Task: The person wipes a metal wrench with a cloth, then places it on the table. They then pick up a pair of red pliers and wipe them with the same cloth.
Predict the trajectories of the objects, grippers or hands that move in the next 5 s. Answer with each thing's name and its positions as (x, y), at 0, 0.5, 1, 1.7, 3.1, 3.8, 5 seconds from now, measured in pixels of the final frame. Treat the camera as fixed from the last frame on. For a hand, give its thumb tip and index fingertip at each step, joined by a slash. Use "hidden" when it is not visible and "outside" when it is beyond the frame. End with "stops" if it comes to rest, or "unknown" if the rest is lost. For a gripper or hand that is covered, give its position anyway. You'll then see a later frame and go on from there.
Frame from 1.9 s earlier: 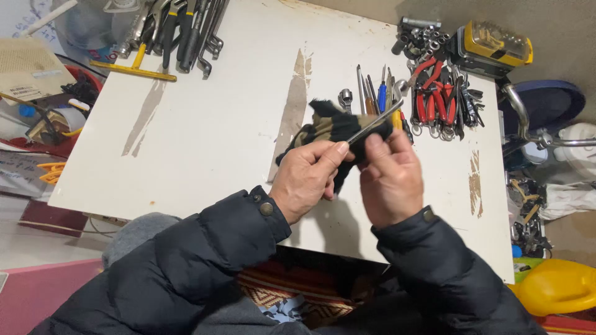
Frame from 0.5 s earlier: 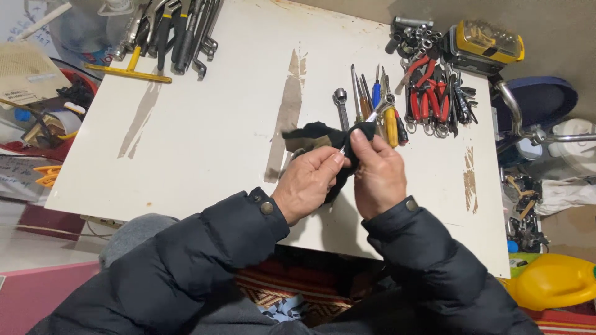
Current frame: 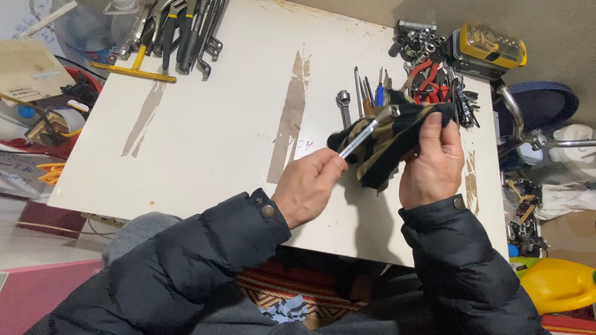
silver offset ring wrench: (358, 140) (360, 164) (352, 156) (349, 152) (361, 147) (356, 149) (354, 163)
black and khaki striped cloth: (391, 141) (375, 168) (371, 161) (340, 141) (363, 133) (372, 155) (370, 165)
left hand: (341, 158)/(345, 172) (348, 185)/(338, 193) (333, 160)/(339, 174) (343, 155)/(346, 170) (336, 148)/(342, 167) (337, 153)/(337, 169) (336, 159)/(341, 179)
right hand: (435, 115)/(425, 113) (394, 123)/(395, 120) (397, 123)/(393, 114) (357, 136)/(365, 129) (403, 125)/(395, 109) (390, 127)/(406, 120) (377, 123)/(379, 110)

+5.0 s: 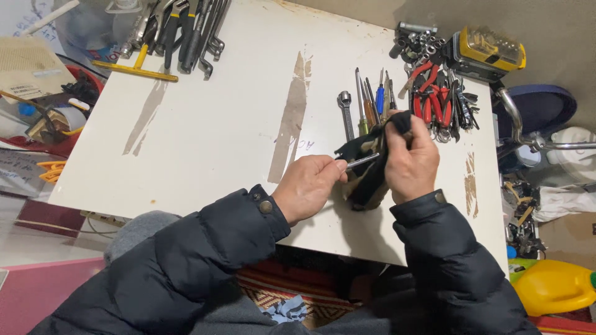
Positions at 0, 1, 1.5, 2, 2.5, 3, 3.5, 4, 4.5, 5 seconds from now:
silver offset ring wrench: (357, 163) (357, 169) (359, 172) (361, 176) (362, 173) (356, 150) (358, 166) (353, 137) (355, 135) (341, 121)
black and khaki striped cloth: (372, 166) (372, 162) (376, 164) (372, 181) (373, 176) (380, 152) (366, 197) (370, 163) (358, 159) (346, 177)
left hand: (339, 159)/(343, 178) (345, 168)/(345, 187) (347, 170)/(350, 188) (350, 174)/(345, 190) (349, 171)/(348, 188) (347, 163)/(339, 169) (346, 182)/(336, 186) (340, 145)/(345, 158) (340, 147)/(346, 157) (328, 141)/(339, 145)
right hand: (380, 124)/(383, 110) (399, 125)/(390, 118) (402, 118)/(388, 115) (384, 130)/(385, 130) (402, 119)/(395, 121) (433, 113)/(407, 101) (381, 136)/(379, 131) (431, 117)/(402, 123) (381, 119)/(380, 117) (347, 185)/(353, 168)

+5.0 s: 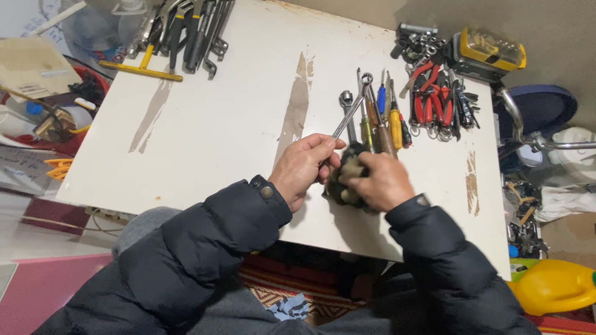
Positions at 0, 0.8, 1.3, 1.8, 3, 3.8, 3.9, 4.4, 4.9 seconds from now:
silver offset ring wrench: (345, 121) (352, 146) (356, 137) (355, 140) (356, 156) (361, 146) (365, 147) (357, 145) (356, 133)
black and khaki striped cloth: (348, 177) (366, 149) (363, 137) (351, 140) (347, 143) (357, 131) (365, 130) (342, 136) (343, 146)
left hand: (332, 140)/(342, 144) (348, 155)/(355, 158) (347, 153)/(355, 154) (347, 156)/(354, 156) (352, 165)/(357, 176) (350, 152)/(356, 166) (351, 155)/(355, 164) (347, 147)/(358, 165) (341, 142)/(348, 159)
right hand: (349, 184)/(355, 168) (370, 128)/(375, 134) (373, 122)/(392, 121) (376, 134)/(371, 139) (359, 137)/(376, 125) (386, 120)/(395, 115) (395, 121)/(400, 111) (377, 133)/(374, 116) (355, 142)/(355, 144)

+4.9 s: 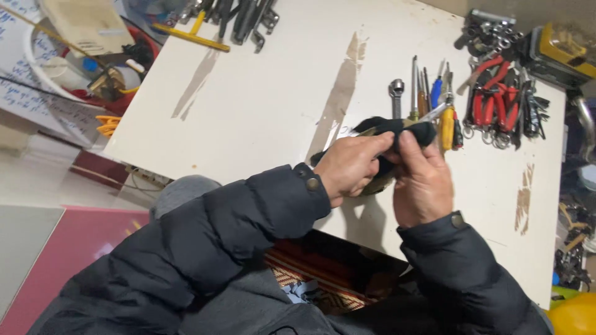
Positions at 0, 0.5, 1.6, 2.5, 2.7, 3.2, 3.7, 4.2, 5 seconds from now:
silver offset ring wrench: (408, 127) (411, 139) (412, 160) (420, 149) (418, 136) (406, 179) (376, 140) (381, 155) (364, 143)
black and khaki striped cloth: (389, 140) (421, 153) (425, 164) (440, 142) (425, 136) (395, 171) (386, 185) (393, 199) (378, 190)
left hand: (389, 134)/(393, 154) (394, 140)/(397, 159) (396, 157)/(390, 179) (403, 151)/(400, 170) (402, 140)/(400, 162) (407, 112)/(395, 88) (374, 101)/(378, 112) (352, 106)/(354, 122) (353, 112)/(346, 124)
right hand: (404, 137)/(403, 138) (477, 115)/(458, 119) (451, 126)/(458, 120) (490, 121)/(478, 114) (457, 128)/(438, 108) (410, 151)/(410, 144) (393, 179)/(388, 168) (409, 163)/(404, 157) (410, 182)/(389, 169)

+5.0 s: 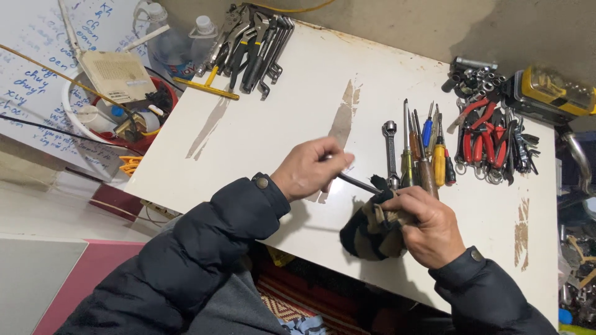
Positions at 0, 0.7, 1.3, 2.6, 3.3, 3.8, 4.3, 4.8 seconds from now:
silver offset ring wrench: (358, 183) (378, 181) (377, 191) (371, 194) (371, 185) (375, 187) (375, 187) (388, 188)
black and khaki striped cloth: (374, 226) (410, 189) (394, 208) (386, 222) (383, 210) (382, 221) (393, 216) (399, 163)
left hand: (347, 156)/(341, 166) (361, 194)/(352, 197) (363, 198)/(354, 205) (361, 197)/(351, 208) (362, 187)/(351, 199) (361, 191)/(350, 202) (367, 191)/(354, 200) (378, 195)/(382, 206)
right hand: (404, 218)/(382, 206) (438, 176)/(450, 163) (410, 186)/(399, 174) (403, 193)/(402, 178) (404, 187)/(401, 174) (412, 178)/(409, 171) (414, 173)/(409, 170) (412, 167)/(419, 160)

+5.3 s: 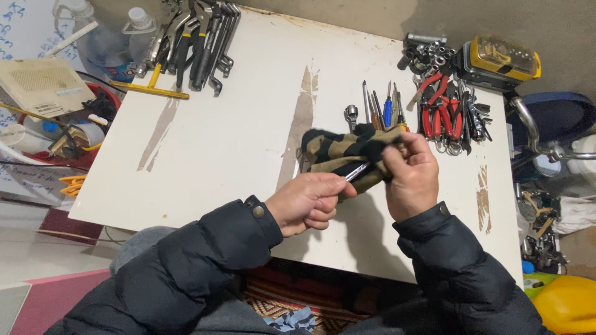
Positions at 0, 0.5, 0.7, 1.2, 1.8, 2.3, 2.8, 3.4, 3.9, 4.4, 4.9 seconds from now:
silver offset ring wrench: (354, 173) (360, 174) (355, 174) (361, 176) (360, 177) (351, 171) (336, 170) (345, 165) (344, 164) (332, 143) (264, 76)
black and khaki striped cloth: (354, 154) (360, 151) (352, 158) (356, 153) (362, 168) (375, 190) (368, 197) (373, 195) (370, 180) (359, 181) (322, 184)
left hand: (343, 181)/(350, 193) (346, 183)/(357, 193) (345, 185)/(352, 193) (345, 185)/(356, 194) (344, 187)/(359, 195) (338, 179)/(345, 188) (319, 174)/(319, 185) (326, 171)/(332, 158) (322, 165)/(330, 176) (322, 158)/(329, 166) (256, 90)/(251, 93)
right hand: (383, 146)/(393, 134) (394, 138)/(396, 128) (388, 145)/(391, 141) (402, 134)/(397, 125) (405, 133)/(386, 136) (403, 136)/(390, 140) (372, 156)/(371, 165) (392, 136)/(390, 151) (388, 139)/(389, 139) (388, 149)/(388, 140) (311, 192)/(316, 180)

